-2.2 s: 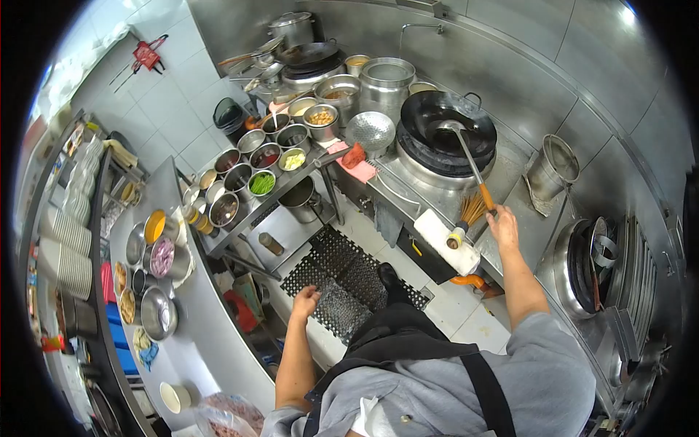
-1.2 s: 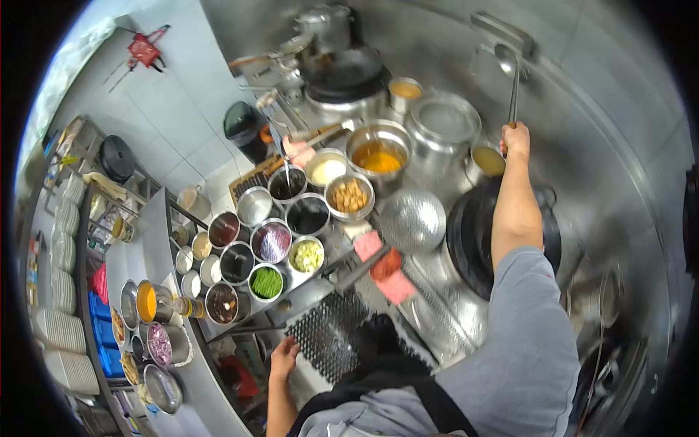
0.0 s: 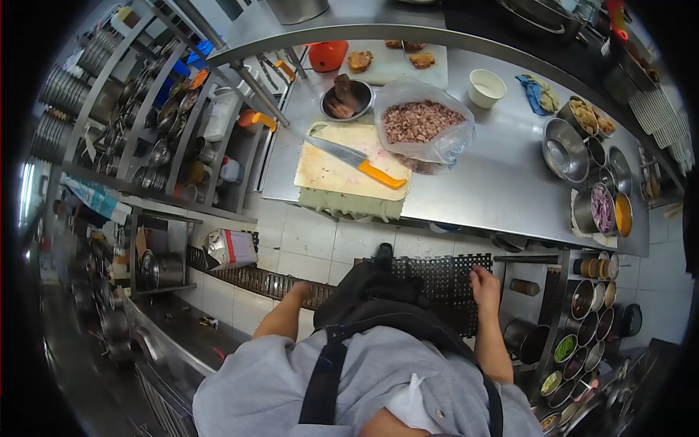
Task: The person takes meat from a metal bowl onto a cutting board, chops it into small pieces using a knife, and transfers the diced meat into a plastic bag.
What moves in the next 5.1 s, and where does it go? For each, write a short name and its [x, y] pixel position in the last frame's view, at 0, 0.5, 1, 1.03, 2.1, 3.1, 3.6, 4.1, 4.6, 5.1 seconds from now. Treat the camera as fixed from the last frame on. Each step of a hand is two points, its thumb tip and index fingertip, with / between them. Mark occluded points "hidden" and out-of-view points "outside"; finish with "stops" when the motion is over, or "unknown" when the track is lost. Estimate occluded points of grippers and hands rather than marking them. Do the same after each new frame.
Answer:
knife with orange handle: [356, 161] [356, 161] [352, 161] [353, 162] [358, 180] [354, 171] [351, 172] [343, 157] [345, 161] [347, 166]
chunk of cooked meat: [343, 90] [343, 90] [341, 86] [341, 86] [320, 96] [324, 151] stops
long piece of cooked meat: [340, 108] [340, 108] hidden hidden [342, 91] stops
left hand: [312, 296]/[308, 294] [304, 147]/[298, 155] [335, 112]/[345, 106] [336, 111]/[345, 106] [321, 100]/[321, 96] [322, 161]/[325, 150] [326, 161]/[329, 149] stops
right hand: [476, 272]/[477, 267] [407, 220]/[409, 212] [373, 181]/[373, 164] [373, 180]/[373, 164] [361, 211]/[366, 191] [354, 190]/[360, 191] [353, 190]/[360, 191] [344, 168]/[350, 169] [353, 184]/[357, 180] [343, 178]/[352, 181]

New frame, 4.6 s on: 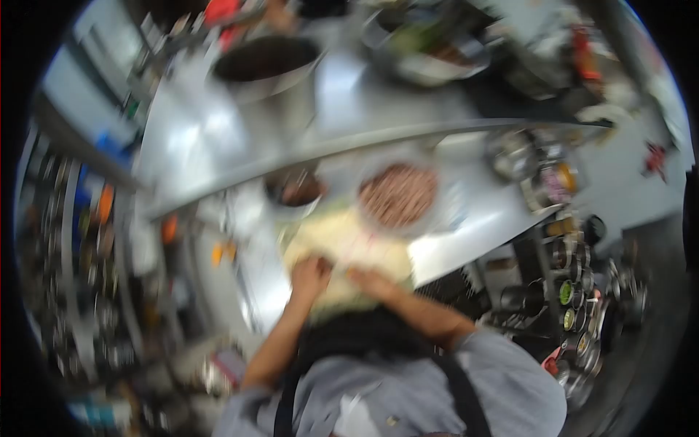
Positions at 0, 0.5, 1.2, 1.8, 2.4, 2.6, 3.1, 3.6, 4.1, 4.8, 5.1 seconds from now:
knife with orange handle: [331, 262] [338, 266] [335, 262] [313, 250] [311, 251] [313, 250] [304, 248] [326, 265] [308, 251] [322, 266] [303, 254]
right hand: [351, 278]/[348, 269] [359, 287]/[360, 281] [368, 287]/[370, 281] [337, 270]/[338, 264] [340, 272]/[342, 269] [342, 272]/[344, 269] [337, 272]/[338, 270] [360, 286]/[361, 282] [343, 277]/[345, 275] [354, 286]/[356, 283] [334, 277]/[336, 274]

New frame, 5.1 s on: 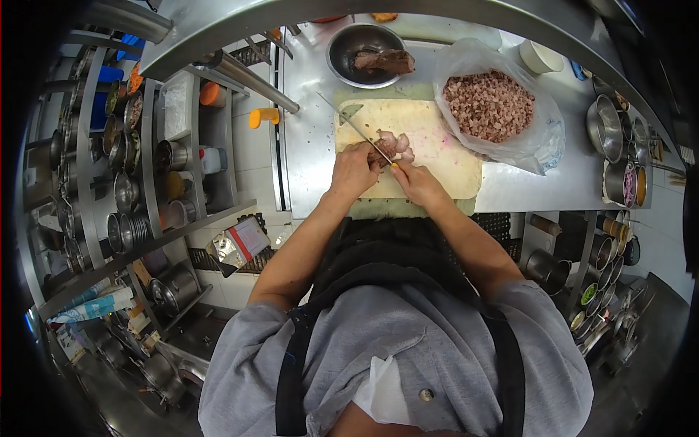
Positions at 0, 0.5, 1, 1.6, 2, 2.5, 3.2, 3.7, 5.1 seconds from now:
knife with orange handle: [363, 134] [375, 146] [362, 138] [361, 141] [371, 151] [358, 144] [414, 157] [406, 157] [400, 159]
chunk of cooked meat: [375, 160] [373, 159] [373, 160] [372, 163] [367, 165] [367, 165] [360, 184] stops
right hand: [393, 171]/[395, 168] [408, 184]/[410, 181] [394, 175]/[396, 173] [395, 179]/[397, 177] [406, 190]/[406, 187] [390, 181]/[394, 180] [438, 205]/[439, 197] [431, 204]/[431, 196] [426, 203]/[426, 197]

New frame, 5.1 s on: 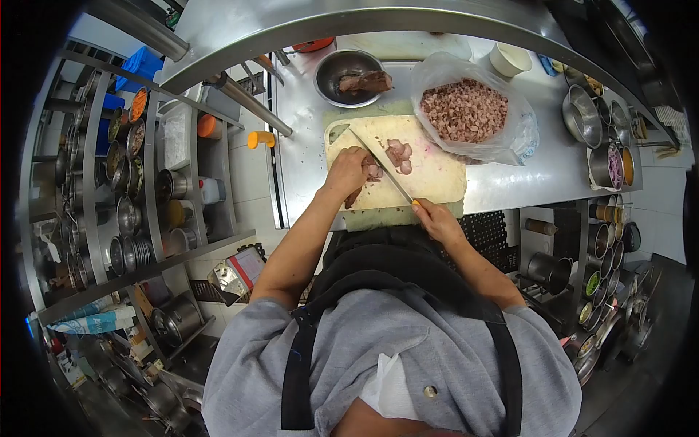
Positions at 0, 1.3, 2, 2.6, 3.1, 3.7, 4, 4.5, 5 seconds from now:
knife with orange handle: [387, 169] [380, 171] [362, 158] [372, 167] [363, 150] [353, 165] [370, 159] [397, 177] [401, 180]
chunk of cooked meat: [352, 199] [352, 199] [352, 199] [352, 199] [352, 199] [353, 191] [354, 185] [367, 147] [409, 157]
left hand: [364, 165]/[368, 157] [366, 173]/[368, 169] [365, 173]/[367, 169] [365, 173]/[364, 169] [353, 173]/[355, 166] [346, 196]/[339, 182] [348, 196]/[343, 182] [362, 158]/[361, 145] [432, 158]/[443, 147]
right hand: [415, 207]/[415, 203] [414, 203]/[414, 199] [391, 187]/[393, 187] [402, 193]/[404, 199] [396, 186]/[396, 183] [386, 195]/[386, 191] [402, 196]/[403, 189] [422, 216]/[423, 211] [422, 218]/[424, 215]

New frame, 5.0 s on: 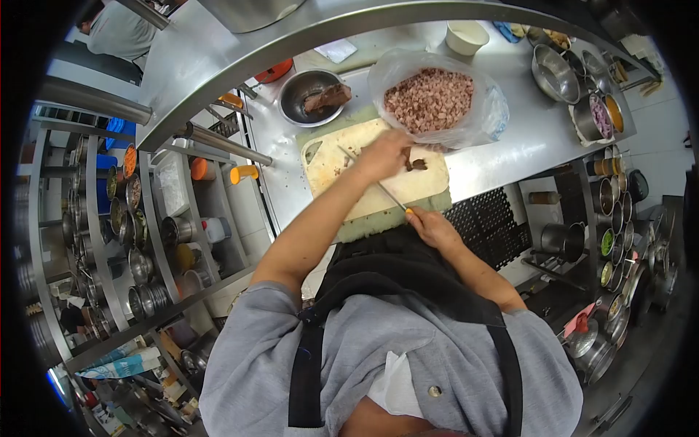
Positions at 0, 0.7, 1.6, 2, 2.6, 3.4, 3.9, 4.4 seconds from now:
knife with orange handle: [380, 184] [382, 181] [363, 180] [352, 177] [352, 178] [340, 175] [345, 183] [333, 173]
chunk of cooked meat: [385, 160] [439, 161] stops
left hand: [403, 155]/[412, 142] [348, 187]/[357, 176] [356, 193]/[350, 182] [351, 187]/[350, 182] [349, 189]/[347, 183] [347, 193]/[345, 186] [344, 194]/[339, 186] [340, 197]/[336, 189]
right hand: [407, 216]/[410, 213] [412, 215]/[414, 219] [399, 211]/[401, 207] [385, 200]/[387, 197] [388, 201]/[389, 200] [372, 199]/[376, 198] [381, 204]/[383, 201] [369, 198]/[370, 194]

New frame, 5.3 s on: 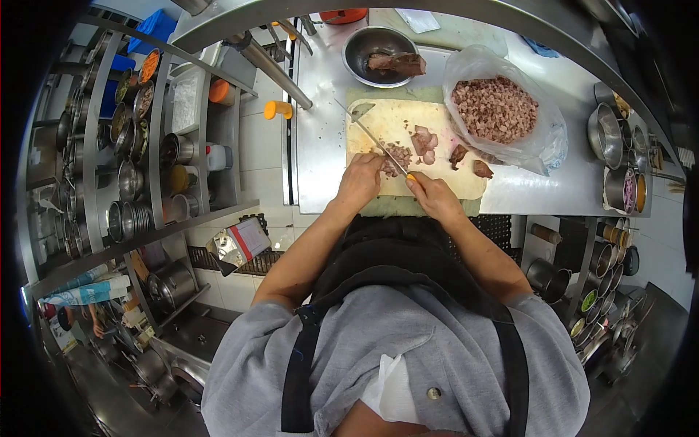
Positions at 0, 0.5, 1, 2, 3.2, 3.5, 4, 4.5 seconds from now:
knife with orange handle: [377, 142] [374, 143] [387, 176] [396, 173] [376, 160] [379, 163] [392, 171] [399, 151]
bunch of meat slices: [424, 143] [424, 143] [427, 146] [425, 142] hidden hidden [394, 126] [375, 161]
small heap of chopped meat: [395, 160] [397, 158] [400, 163] [400, 163] [400, 163] [400, 163] [400, 163] [412, 150]
left hand: [376, 170]/[381, 160] [382, 173]/[380, 163] [419, 145]/[430, 143] [415, 143]/[425, 137] [427, 161]/[429, 149] [423, 161]/[419, 153] [402, 135]/[395, 126] [373, 156]/[369, 142]
right hand: [409, 182]/[411, 179] [405, 182]/[406, 177] [412, 202]/[411, 199] [419, 201]/[419, 197] [418, 198]/[419, 193] [418, 200]/[419, 192] [421, 198]/[421, 191] [427, 187]/[426, 187]

